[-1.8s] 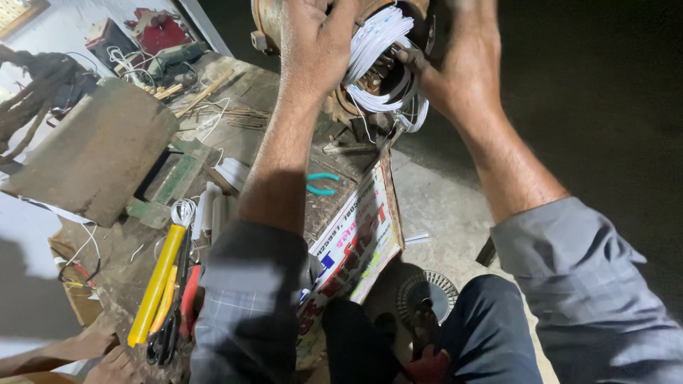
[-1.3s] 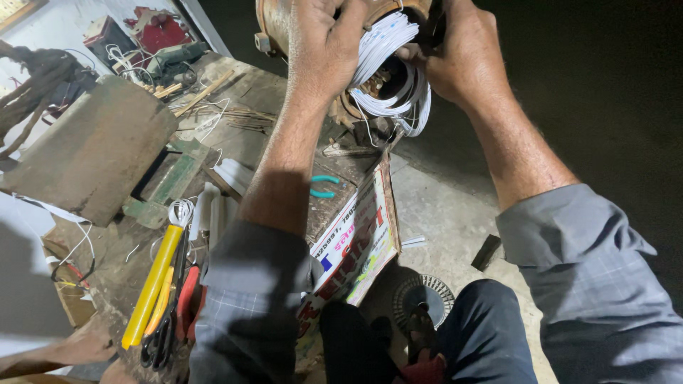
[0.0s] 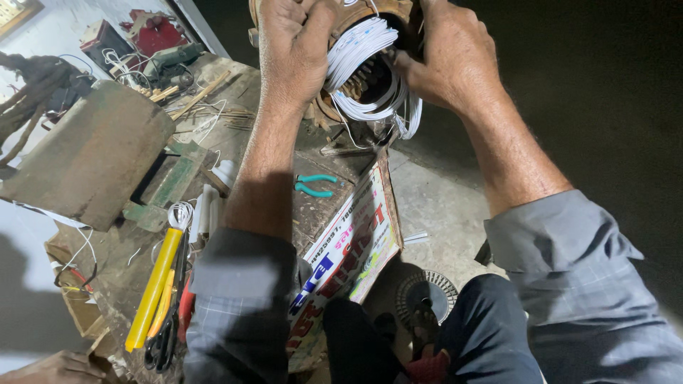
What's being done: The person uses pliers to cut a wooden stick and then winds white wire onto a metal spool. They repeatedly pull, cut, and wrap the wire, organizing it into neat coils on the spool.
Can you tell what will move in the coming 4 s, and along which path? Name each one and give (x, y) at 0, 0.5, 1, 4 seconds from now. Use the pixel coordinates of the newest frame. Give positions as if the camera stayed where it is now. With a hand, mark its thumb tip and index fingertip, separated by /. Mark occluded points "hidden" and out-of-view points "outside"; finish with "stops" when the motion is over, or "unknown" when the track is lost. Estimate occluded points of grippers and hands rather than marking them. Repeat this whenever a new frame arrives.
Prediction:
rusty motor stator housing: (347, 45) (346, 45) (347, 44) (345, 70)
long wooden stick: (218, 185) (218, 185) (218, 185) (228, 194)
left hand: (329, 3)/(329, 24) outside/(328, 28) outside/(335, 21) (268, 213)/(263, 204)
right hand: (394, 59)/(412, 8) (387, 59)/(414, 13) (381, 57)/(414, 5) (392, 104)/(416, 84)

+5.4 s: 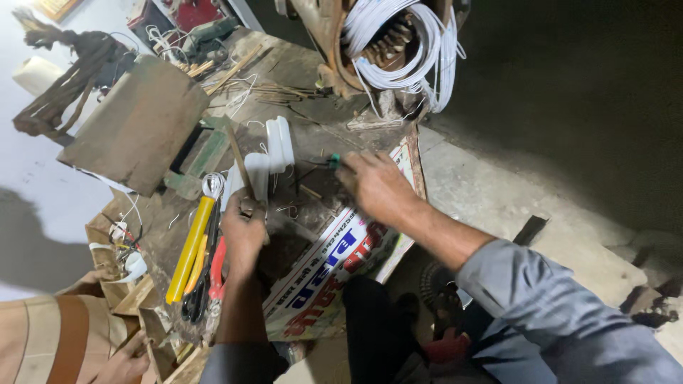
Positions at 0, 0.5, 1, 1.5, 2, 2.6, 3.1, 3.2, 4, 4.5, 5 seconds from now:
coil of white wire: (395, 78) (395, 78) (402, 78) (384, 90) (374, 96) (374, 92) (374, 91) (374, 89) (374, 85) stops
long wooden stick: (242, 171) (273, 164) stops
left hand: (261, 204)/(247, 191) (323, 168)/(316, 154) (426, 106)/(389, 38) (413, 105)/(368, 60) (396, 111)/(356, 68) (394, 105)/(358, 64) (389, 101)/(361, 60) (386, 102)/(362, 57) (370, 91)/(363, 54) (357, 103)/(350, 79) (367, 99)/(283, 42)
right hand: (350, 186)/(345, 174) (441, 81)/(437, 52) (439, 67)/(423, 56) (419, 87)/(403, 67) (401, 90)/(396, 75) (400, 90)/(395, 74) (397, 92)/(395, 76) (401, 93)/(396, 74) (397, 90)/(395, 68) (438, 44)/(455, 35) (398, 52)/(424, 14)

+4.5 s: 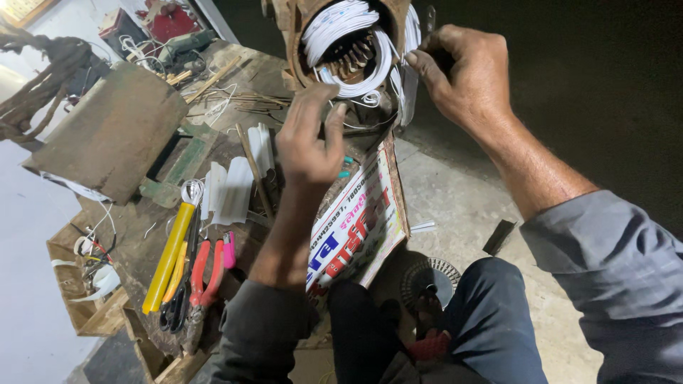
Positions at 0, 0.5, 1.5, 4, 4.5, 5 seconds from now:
rusty motor stator housing: (347, 45) (340, 44) (343, 45) hidden hidden (321, 29)
left hand: (337, 109)/(330, 86) (346, 105)/(267, 50) (347, 107)/(280, 54) (302, 84)/(273, 53) (324, 107)/(296, 68) (396, 125)/(380, 107)
right hand: (409, 57)/(424, 50) (374, 63)/(396, 30) (380, 69)/(402, 24) unknown

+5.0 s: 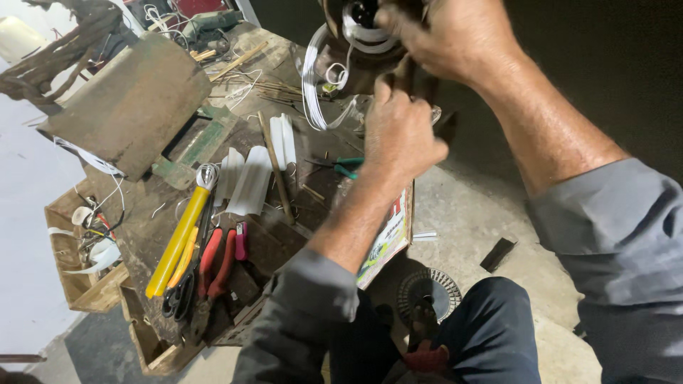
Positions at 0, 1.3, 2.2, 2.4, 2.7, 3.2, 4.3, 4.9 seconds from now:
rusty motor stator housing: (379, 23) outside stops
coil of white wire: (370, 38) (382, 33) (402, 37) (403, 36) (389, 34) (387, 33) (381, 36) (383, 39)
left hand: (432, 133)/(417, 112) (384, 74)/outside (396, 45)/(402, 25) (391, 32)/(394, 24) (368, 62)/(380, 51) (354, 74)/(370, 69) (384, 75)/outside (401, 52)/(381, 6)
right hand: (385, 28)/(393, 4) (398, 49)/(395, 36) (399, 50)/(410, 30) (392, 57)/(408, 28) (391, 57)/(404, 35) (392, 53)/(399, 36) (391, 45)/(392, 36) (400, 47)/(400, 26)

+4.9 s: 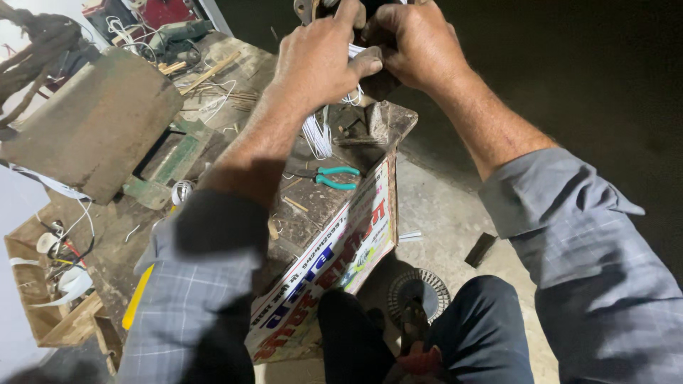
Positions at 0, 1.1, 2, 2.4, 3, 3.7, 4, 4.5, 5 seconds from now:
coil of white wire: (357, 50) (349, 55) (341, 49) (340, 51) (341, 53) (347, 56) (352, 56) (350, 55) (357, 55)
left hand: (377, 62)/(353, 17) (364, 68)/(334, 25) (329, 33)/(270, 5) (340, 47)/(299, 21) (323, 65)/(294, 31) (336, 67)/(340, 48) (348, 66)/(341, 43) (335, 66)/(333, 43) (349, 62)/(337, 40)
right hand: (375, 57)/(374, 36) (368, 61)/(369, 44) (370, 68)/(360, 49) (371, 80)/(353, 60) (371, 73)/(360, 45) (365, 64)/(366, 49) (369, 55)/(366, 44) (370, 65)/(376, 39) (379, 71)/(379, 34)

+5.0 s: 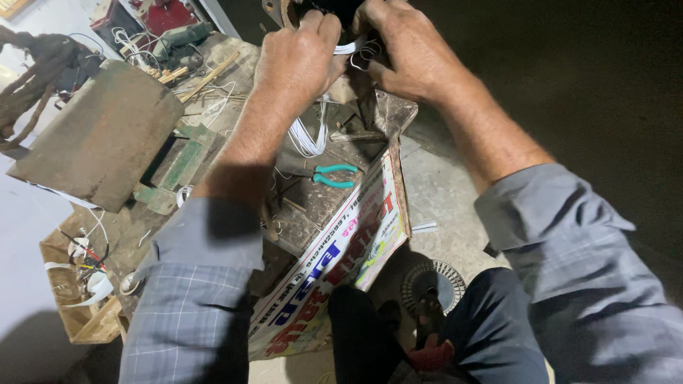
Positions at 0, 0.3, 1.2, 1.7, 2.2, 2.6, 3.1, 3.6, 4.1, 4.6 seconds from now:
left hand: (340, 55)/(325, 33) (347, 62)/(326, 36) (341, 53)/(325, 32) (349, 53)/(330, 32) (337, 60)/(330, 41) (348, 56)/(332, 37) (356, 80)/(331, 41) (358, 87)/(333, 41) (350, 67)/(334, 41) (357, 75)/(345, 37)
right hand: (370, 63)/(366, 24) (365, 83)/(366, 29) (368, 75)/(371, 51) (365, 68)/(362, 50) (361, 74)/(367, 52) (366, 72)/(370, 61) (362, 66)/(375, 54) (366, 79)/(371, 53) (367, 63)/(373, 48) (380, 65)/(381, 47)

